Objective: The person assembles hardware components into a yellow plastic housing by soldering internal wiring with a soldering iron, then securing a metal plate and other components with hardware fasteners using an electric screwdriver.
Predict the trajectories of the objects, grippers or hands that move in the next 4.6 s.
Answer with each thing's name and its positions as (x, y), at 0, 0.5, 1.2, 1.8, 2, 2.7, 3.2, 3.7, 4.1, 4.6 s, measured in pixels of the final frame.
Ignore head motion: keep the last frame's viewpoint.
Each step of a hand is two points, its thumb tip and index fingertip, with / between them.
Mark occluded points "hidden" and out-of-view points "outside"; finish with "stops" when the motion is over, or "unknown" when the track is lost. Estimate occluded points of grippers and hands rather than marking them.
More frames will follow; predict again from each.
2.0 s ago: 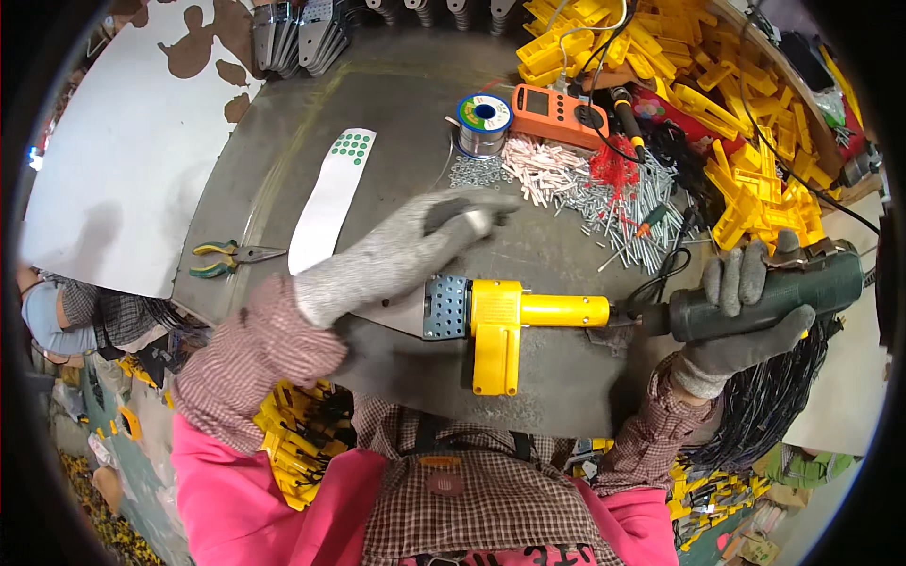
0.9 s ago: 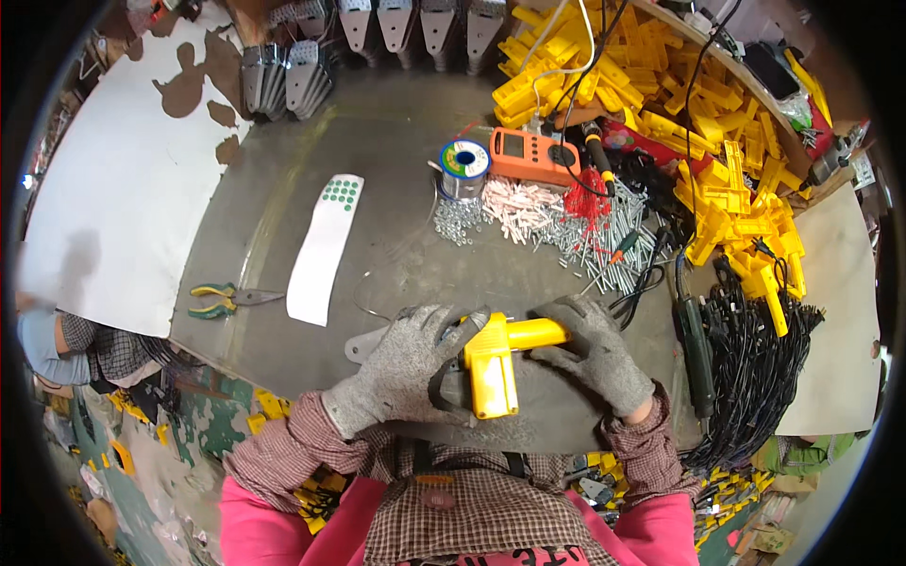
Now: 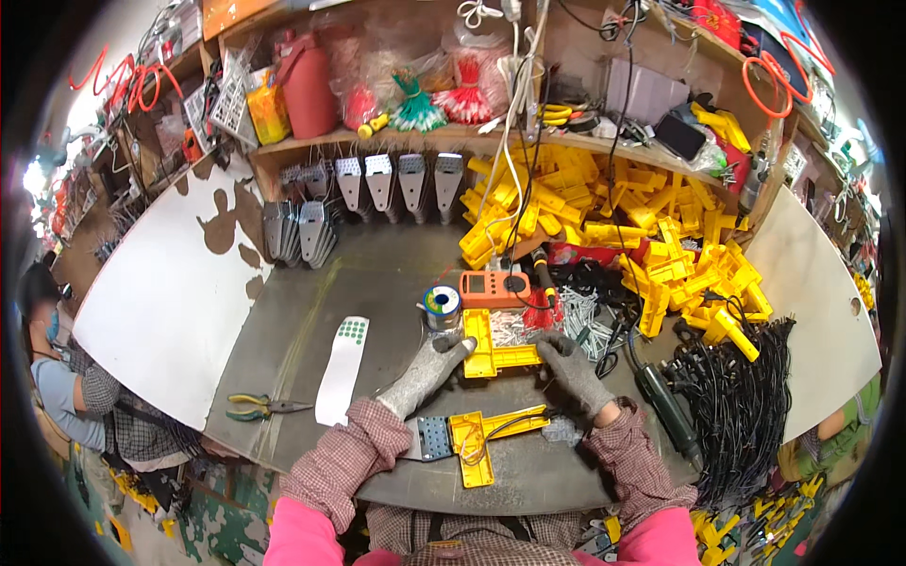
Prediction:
yellow plastic housing cover: (486, 350) (505, 312) (488, 294) (657, 180) (604, 189) (720, 109) (710, 121) stops
yellow plastic housing cover: hidden hidden hidden hidden hidden hidden hidden (670, 359) (687, 391) (641, 391)
left hand: (472, 343)/(474, 348) (468, 342)/(475, 332) (512, 360)/(506, 362) (481, 396)/(484, 391) (457, 414)/(459, 403) (448, 451)/(445, 426) (464, 461)/(464, 429) (475, 501)/(483, 459) (485, 498)/(482, 460) (489, 497)/(486, 460)
right hand: (536, 345)/(532, 343) (535, 355)/(540, 331) (522, 338)/(520, 315) (694, 222)/(661, 238) (659, 221)/(629, 245) (736, 128)/(743, 121) (717, 169)/(716, 155) (691, 366)/(679, 331) (711, 379)/(690, 361) (611, 392)/(615, 380)

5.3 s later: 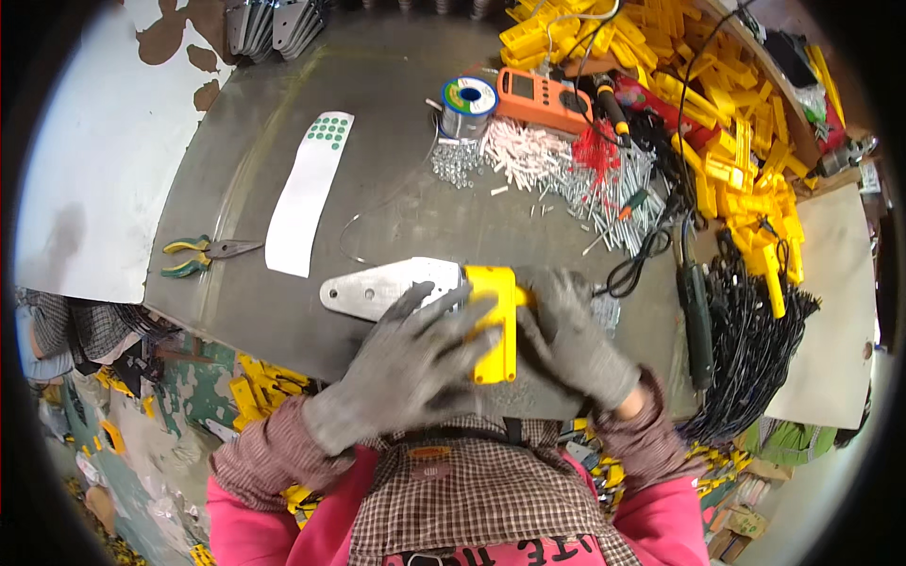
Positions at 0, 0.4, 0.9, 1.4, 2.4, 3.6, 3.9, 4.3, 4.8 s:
yellow housing with metal plate and cord: (446, 287) (425, 282) (441, 290) (441, 290) (430, 290) (440, 317) (435, 321) (436, 308) (434, 312)
yellow plastic housing cover: (495, 308) (517, 319) (500, 308) (500, 308) (490, 306) (486, 328) (486, 330) (481, 322) (479, 324)
left hand: (472, 394)/(493, 333) (557, 333)/(560, 267) (520, 219)/(521, 199) (474, 212)/(474, 192) (438, 399)/(472, 383) (576, 292)/(585, 274) (572, 302)/(583, 287) (563, 297)/(568, 286) (561, 292)/(566, 281)
right hand: (520, 312)/(519, 276) (542, 287)/(550, 284) (562, 212)/(558, 206) (583, 230)/(582, 214) (542, 370)/(537, 352) (571, 326)/(581, 313) (566, 330)/(573, 316) stops

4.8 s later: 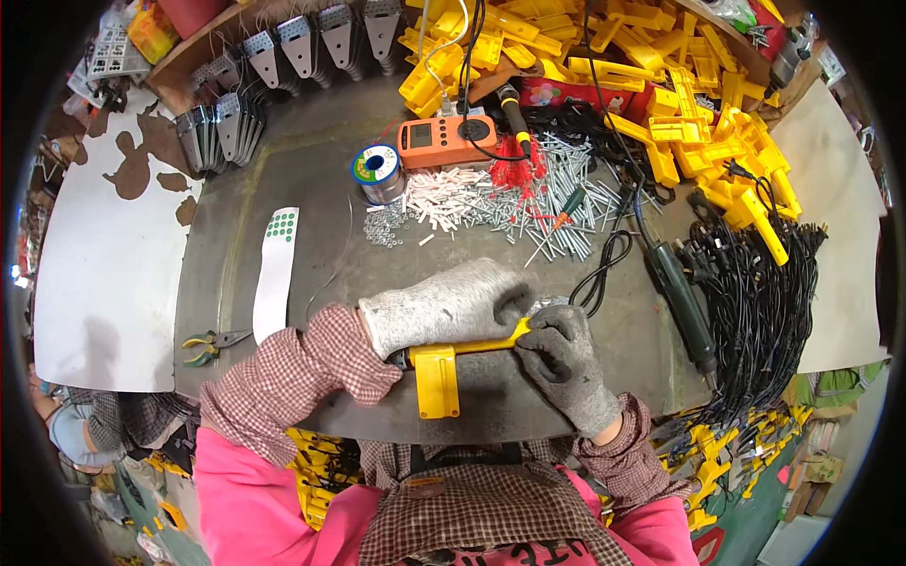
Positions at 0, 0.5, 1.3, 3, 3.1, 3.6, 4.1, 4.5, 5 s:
dark green electric screwdriver: (684, 304) (684, 304) (684, 304) (684, 304) (684, 304) (684, 304) (675, 287) (619, 274) (629, 350)
yellow housing with metal plate and cord: (402, 358) (418, 370) (382, 330) (391, 361) (391, 361) (417, 392) (352, 358) (389, 344) (390, 358)
yellow plastic housing cover: (439, 362) (438, 375) (434, 390) (434, 352) (434, 352) (440, 385) (452, 350) (452, 407) (431, 341)
left hand: (510, 316)/(517, 303) (505, 330)/(511, 314) (501, 344)/(512, 324) (482, 265)/(481, 253) (466, 296)/(476, 281) (458, 348)/(481, 321) (447, 371)/(468, 312) (511, 356)/(514, 311) (499, 371)/(511, 324)
right hand: (526, 352)/(527, 342) (528, 352)/(527, 340) (522, 351)/(524, 333) (609, 238)/(603, 228) (583, 283)/(579, 257) (494, 379)/(471, 359) (670, 308)/(688, 272) (710, 281)/(589, 242) (622, 405)/(540, 368)

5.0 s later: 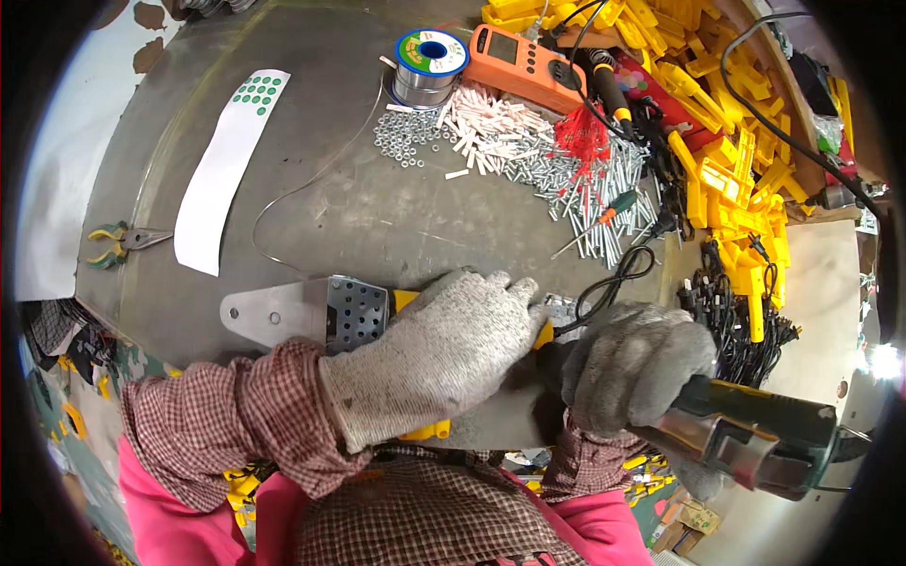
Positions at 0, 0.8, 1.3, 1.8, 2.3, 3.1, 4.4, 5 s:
dark green electric screwdriver: (715, 417) (707, 356) (698, 410) outside outside outside (606, 563) (715, 407)
yellow housing with metal plate and cord: (360, 314) (366, 321) (366, 329) (403, 288) (404, 292) (394, 287) (391, 310) (409, 339)
yellow plastic housing cover: (418, 304) (414, 313) (416, 319) (477, 388) (482, 397) (449, 274) (441, 297) (450, 363)
left hand: (496, 367)/(523, 315) (506, 365)/(516, 318) (511, 357)/(536, 298) (533, 347)/(533, 304) (539, 338)/(531, 318) (526, 338)/(521, 307) (532, 352)/(533, 295) (443, 373)/(444, 300)
right hand: (693, 469)/(635, 419) (759, 438)/(708, 311) (700, 474)/(659, 381) outside (473, 562)/(453, 522) outside/(480, 559) outside/(538, 518) (525, 407)/(499, 342)

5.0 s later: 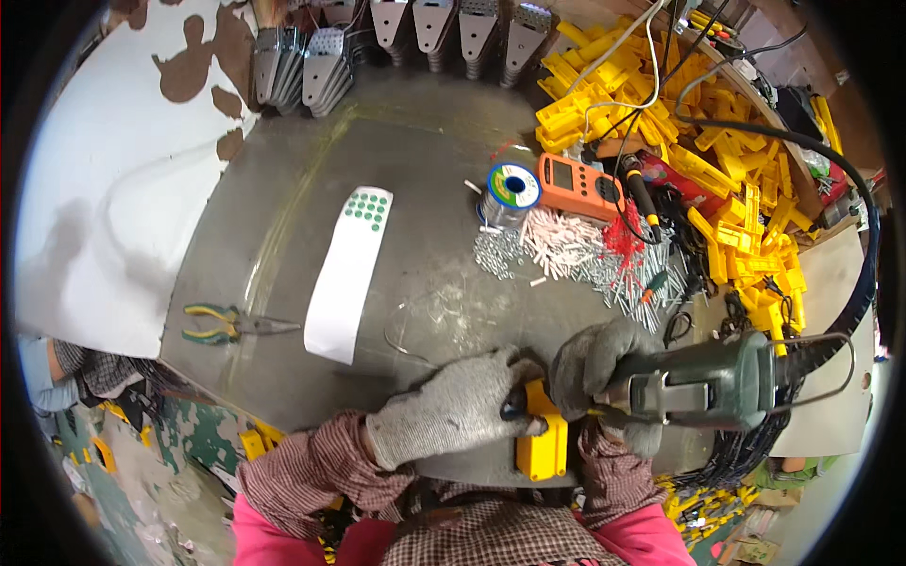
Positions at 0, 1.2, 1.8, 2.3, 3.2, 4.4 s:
dark green electric screwdriver: (679, 385) (669, 374) (674, 375) (677, 377) (673, 382) (663, 369)
yellow housing with metal plate and cord: (512, 406) (485, 405) (494, 411) (497, 413) (507, 414) (486, 408)
yellow plastic housing cover: (542, 420) (525, 409) (532, 416) (534, 417) (542, 420) (526, 415)
left hand: (540, 427)/(533, 375) (482, 401)/(479, 391) (485, 414)/(483, 396) (488, 417)/(485, 398) (502, 439)/(500, 400) (504, 446)/(525, 379)
right hand: (618, 420)/(596, 393) (721, 358)/(707, 342) (726, 363)/(720, 343) (736, 364)/(722, 346) (729, 366)/(714, 353) (710, 357)/(697, 339)

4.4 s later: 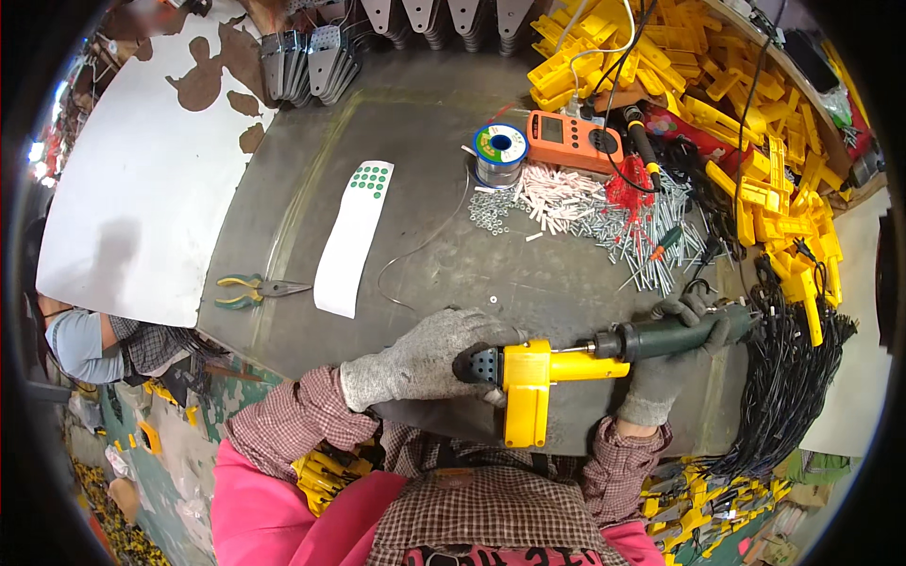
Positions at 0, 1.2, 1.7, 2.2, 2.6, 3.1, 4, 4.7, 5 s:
yellow housing with metal plate and cord: (487, 366) (480, 369) (484, 374) (480, 382) (480, 380) (462, 368) stops
yellow plastic housing cover: (529, 376) (521, 376) (520, 385) (523, 388) (522, 389) (509, 380) stops
left hand: (496, 404)/(520, 336) (468, 366)/(459, 350) (467, 385)/(475, 359) (462, 384)/(480, 358) (466, 391)/(484, 361) (516, 252)/(526, 223) (513, 265)/(514, 221) (497, 230)/(507, 203) (503, 227)/(510, 212)
right hand: (725, 323)/(710, 302) (720, 330)/(703, 298) (728, 345)/(705, 320) (733, 340)/(709, 320) (736, 338)/(711, 310) (718, 341)/(705, 305) (705, 331)/(692, 298) (702, 326)/(690, 294) (706, 334)/(692, 300)

